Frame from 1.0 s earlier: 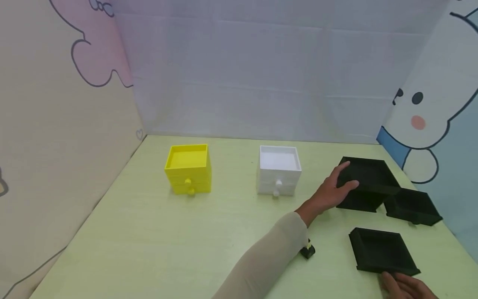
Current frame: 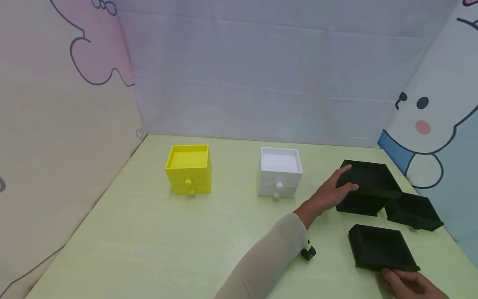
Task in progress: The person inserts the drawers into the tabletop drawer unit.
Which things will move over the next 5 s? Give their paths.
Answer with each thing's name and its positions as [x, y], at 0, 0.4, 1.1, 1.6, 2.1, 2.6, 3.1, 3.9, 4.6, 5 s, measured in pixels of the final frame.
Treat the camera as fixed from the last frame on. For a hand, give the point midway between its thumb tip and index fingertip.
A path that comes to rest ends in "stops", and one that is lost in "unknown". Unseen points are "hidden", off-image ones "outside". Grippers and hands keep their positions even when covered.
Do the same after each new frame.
black plastic drawer: [382, 248] [382, 236] [375, 230] [375, 224] [371, 222] [371, 221] [370, 218] [369, 218] [368, 216] [367, 214]
right hand: [387, 269] [387, 260] [380, 251] [379, 244] [375, 240] [374, 239] [372, 237] [375, 236] [373, 235] [371, 232]

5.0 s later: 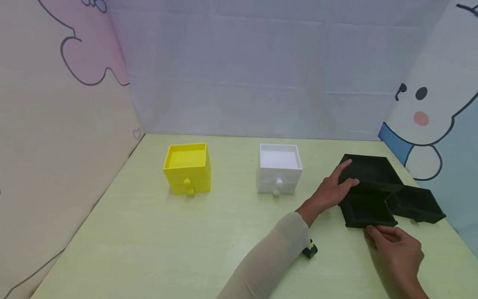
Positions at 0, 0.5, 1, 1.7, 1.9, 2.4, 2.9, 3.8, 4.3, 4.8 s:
black plastic drawer: [367, 208] [368, 207] [368, 206] [365, 204] [366, 204] [366, 202] [363, 200] stops
right hand: [372, 227] [371, 225] [372, 224] [369, 222] [369, 221] [369, 218] [367, 216] [366, 210] stops

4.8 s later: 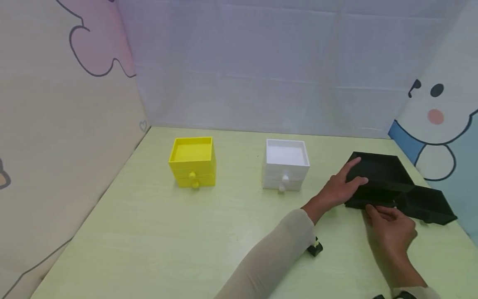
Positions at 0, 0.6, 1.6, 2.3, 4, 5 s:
black plastic drawer: [427, 205] [427, 205] [427, 205] [422, 204] [445, 215] [392, 210]
right hand: [372, 206] [371, 204] [439, 219] [422, 215] [452, 236] [396, 228]

